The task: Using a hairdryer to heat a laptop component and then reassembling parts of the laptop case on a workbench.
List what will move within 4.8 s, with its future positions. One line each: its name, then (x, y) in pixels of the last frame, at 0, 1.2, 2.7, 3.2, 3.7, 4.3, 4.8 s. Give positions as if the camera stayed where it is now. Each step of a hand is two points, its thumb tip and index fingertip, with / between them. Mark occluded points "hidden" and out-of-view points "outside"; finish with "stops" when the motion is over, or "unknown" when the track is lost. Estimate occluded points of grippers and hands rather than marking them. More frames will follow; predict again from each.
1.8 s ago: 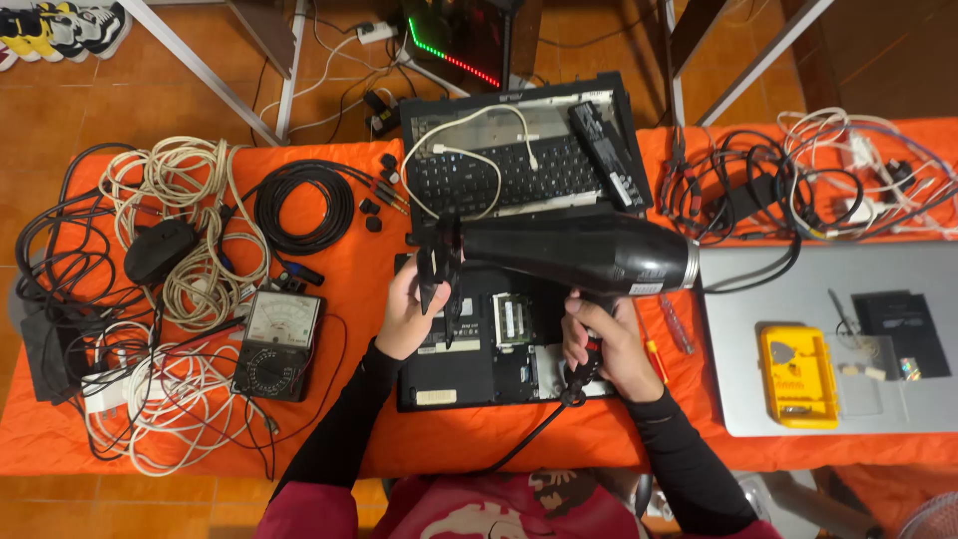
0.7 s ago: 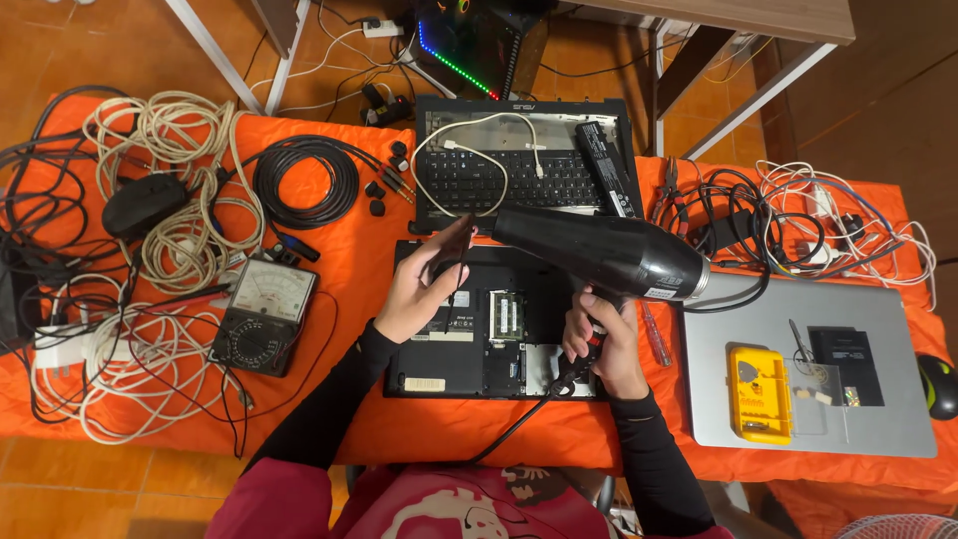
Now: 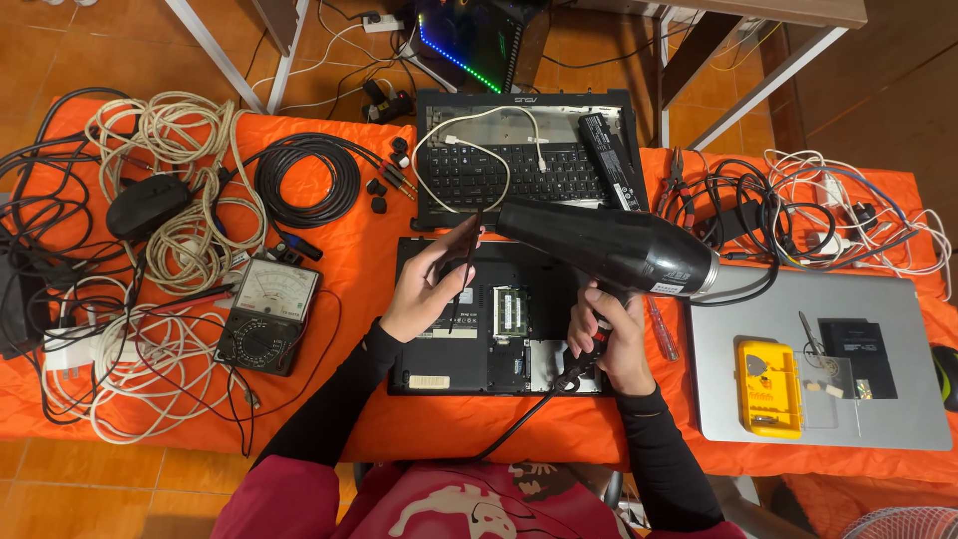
left hand: (470, 270)/(472, 223) (467, 267)/(469, 222) (473, 280)/(474, 225) (472, 272)/(471, 220) (470, 269)/(469, 224) (468, 270)/(468, 220) (458, 261)/(452, 211)
right hand: (593, 288)/(589, 297) (590, 292)/(588, 288) (587, 299)/(585, 295) (582, 300)/(580, 299) (581, 297)/(580, 296) (585, 299)/(583, 297) (587, 309)/(583, 304)

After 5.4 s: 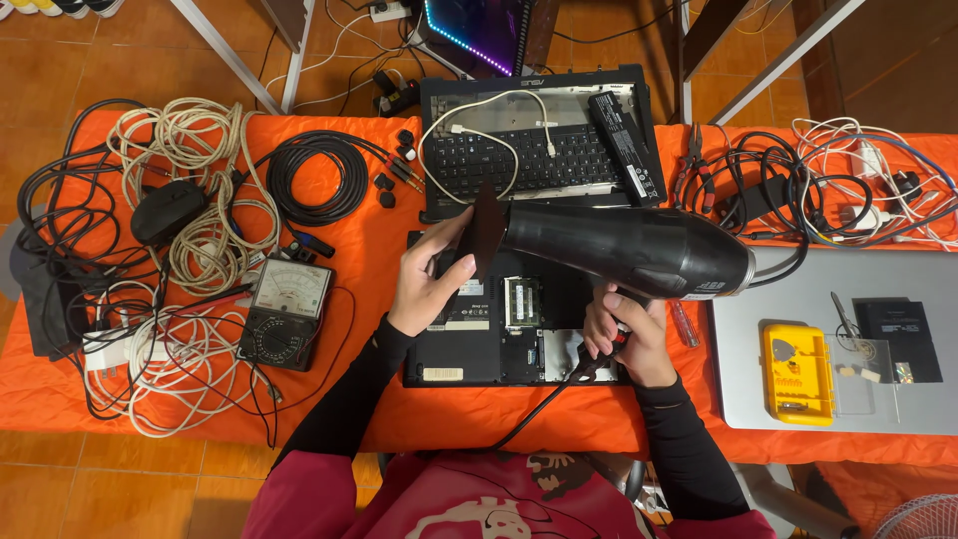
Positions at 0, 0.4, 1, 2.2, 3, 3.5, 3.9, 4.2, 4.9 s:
black hair dryer: (636, 252) (639, 242) (635, 234) (628, 238) (613, 253) (611, 254) (605, 255) (607, 254) (615, 241)
black laptop access cover: (481, 235) (490, 249) (466, 252) (454, 243) (430, 227) (439, 225) (433, 220) (420, 220) (388, 216)
left hand: (474, 261)/(468, 214) (480, 277)/(479, 222) (469, 274)/(478, 227) (459, 262)/(463, 217) (444, 244)/(428, 190) (451, 250)/(422, 191) (446, 238)/(409, 186) (443, 241)/(386, 182) (397, 229)/(395, 184)
right hand: (611, 296)/(608, 291) (613, 288)/(611, 281) (607, 277)/(605, 275) (602, 284)/(600, 279) (594, 301)/(588, 294) (591, 303)/(586, 295) (585, 302)/(582, 295) (587, 299)/(582, 294) (598, 293)/(599, 293)

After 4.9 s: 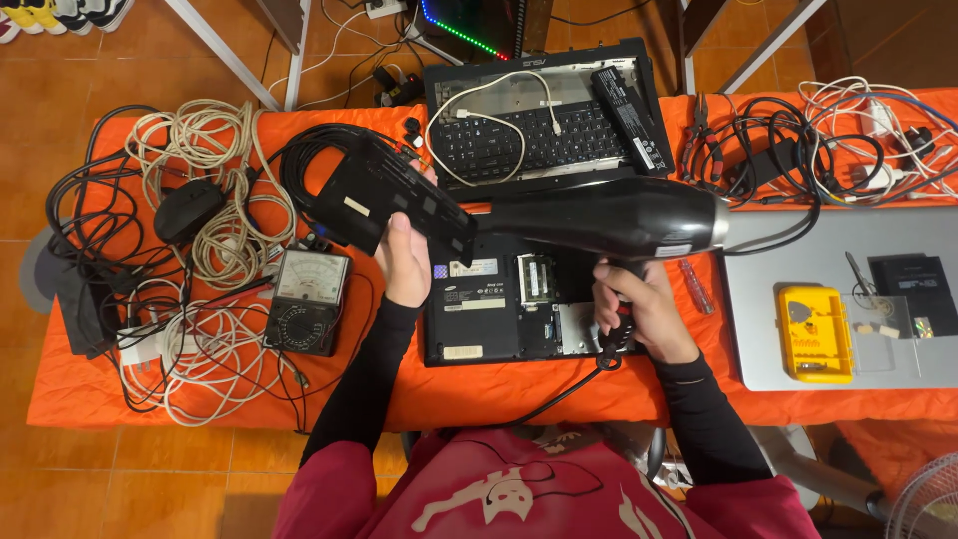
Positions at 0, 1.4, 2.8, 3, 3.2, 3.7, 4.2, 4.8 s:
black hair dryer: (617, 219) (788, 344) (756, 321) (762, 314) (764, 307) (740, 309) (685, 318) (639, 349)
black laptop access cover: (392, 202) (379, 174) (377, 177) (375, 171) (367, 184) (360, 186) (357, 187) (350, 188)
left hand: (401, 215)/(398, 171) (380, 188)/(393, 154) (382, 190)/(393, 162) (378, 184)/(388, 155) (370, 198)/(393, 162) (359, 204)/(383, 162) (353, 202)/(376, 162) (346, 207)/(375, 164)
right hand: (601, 271)/(602, 271) (765, 384)/(765, 348) (751, 372)/(753, 344) (750, 360)/(747, 320) (753, 346)/(742, 301) (732, 347)/(725, 302) (684, 361)/(668, 322) (680, 403)/(663, 365)

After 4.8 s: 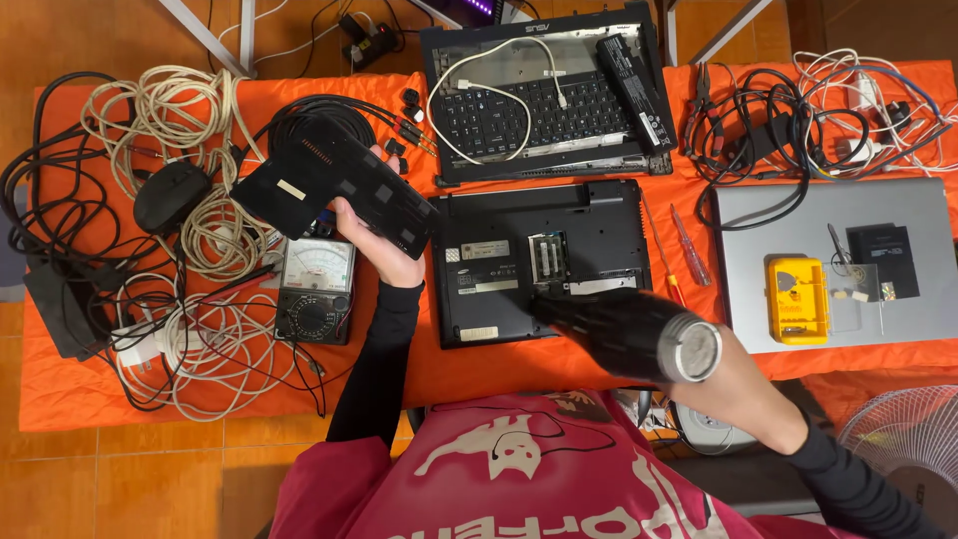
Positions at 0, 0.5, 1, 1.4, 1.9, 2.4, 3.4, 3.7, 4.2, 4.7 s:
black hair dryer: (632, 332) (614, 323) (634, 271) (631, 259) (608, 276) (532, 248) (342, 107) (344, 114) (367, 198) (367, 198)
black laptop access cover: (337, 183) (337, 191) (340, 190) (338, 187) (332, 188) (301, 207) (334, 200) (343, 193) (437, 200) (470, 230)
left hand: (335, 205)/(360, 154) (339, 208)/(361, 157) (341, 207)/(364, 157) (339, 204)/(361, 153) (333, 205)/(356, 152) (290, 225)/(303, 168) (328, 219)/(337, 168) (343, 205)/(352, 160) (442, 212)/(451, 168) (479, 240)/(426, 174)
right hand: (670, 382)/(655, 347) (651, 362)/(629, 299) (646, 304)/(606, 273) (630, 301)/(603, 265) (613, 313)/(598, 279) (553, 290)/(543, 262) (355, 133)/(364, 152) (378, 155)/(386, 150) (519, 230)/(500, 179) (535, 260)/(519, 232)

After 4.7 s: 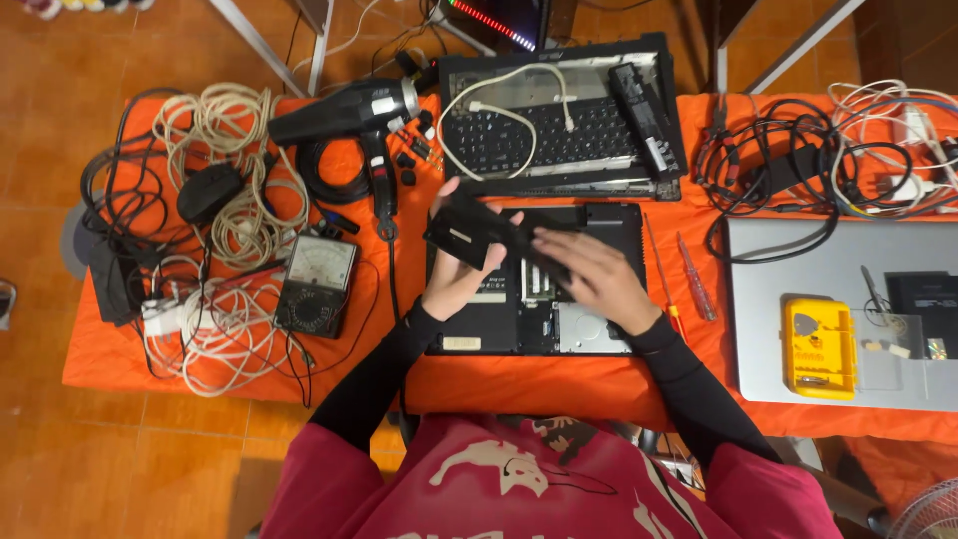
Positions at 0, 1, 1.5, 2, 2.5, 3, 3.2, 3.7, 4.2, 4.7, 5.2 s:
black laptop access cover: (491, 237) (584, 279) (569, 300) (569, 305) (570, 306) (568, 309) (564, 309) (561, 308) (554, 310) stops
left hand: (499, 246)/(454, 181) (527, 334)/(486, 264) (541, 357)/(499, 270) (545, 361)/(501, 273) (547, 365)/(506, 273) (534, 345)/(514, 279) (533, 342)/(522, 283) (542, 337)/(528, 282) (547, 338)/(545, 296) (556, 349)/(558, 303) (555, 353)/(560, 306)
right hand: (554, 271)/(539, 242) (620, 287)/(656, 241) (607, 317)/(635, 277) (608, 325)/(639, 283) (607, 326)/(638, 285) (597, 327)/(640, 292) (591, 325)/(636, 290) (580, 323)/(626, 287) (579, 328)/(625, 290) (578, 352)/(619, 296) (592, 349)/(613, 305)

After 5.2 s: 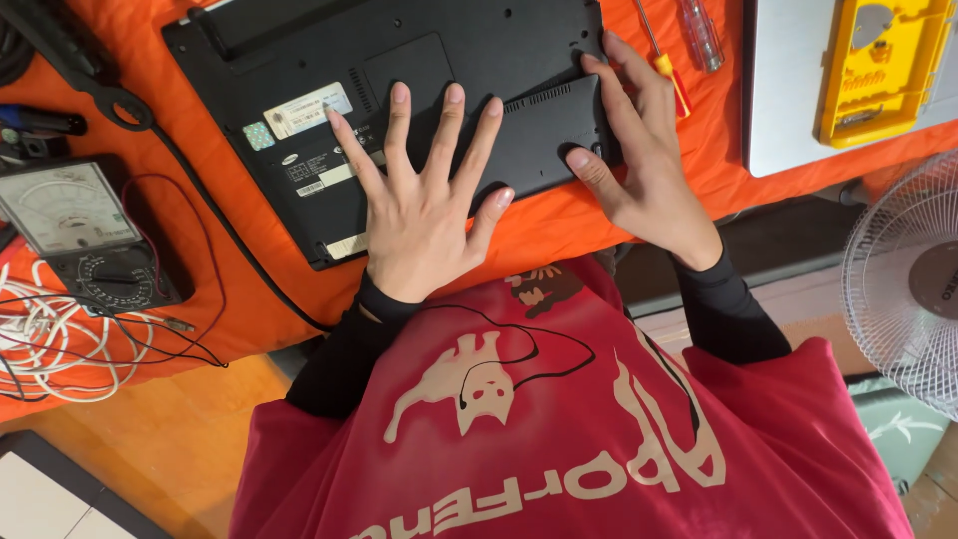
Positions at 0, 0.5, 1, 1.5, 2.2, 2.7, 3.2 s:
left hand: (506, 189)/(497, 108) (519, 202)/(500, 123) (536, 194)/(521, 118) (533, 198)/(520, 116) (533, 197)/(523, 126) (541, 195)/(535, 126) (530, 196)/(501, 110)
right hand: (562, 160)/(590, 71) (579, 168)/(586, 76) (586, 184)/(581, 104) (581, 194)/(585, 111) (575, 184)/(604, 69) (570, 183)/(575, 109) (590, 172)/(592, 103)

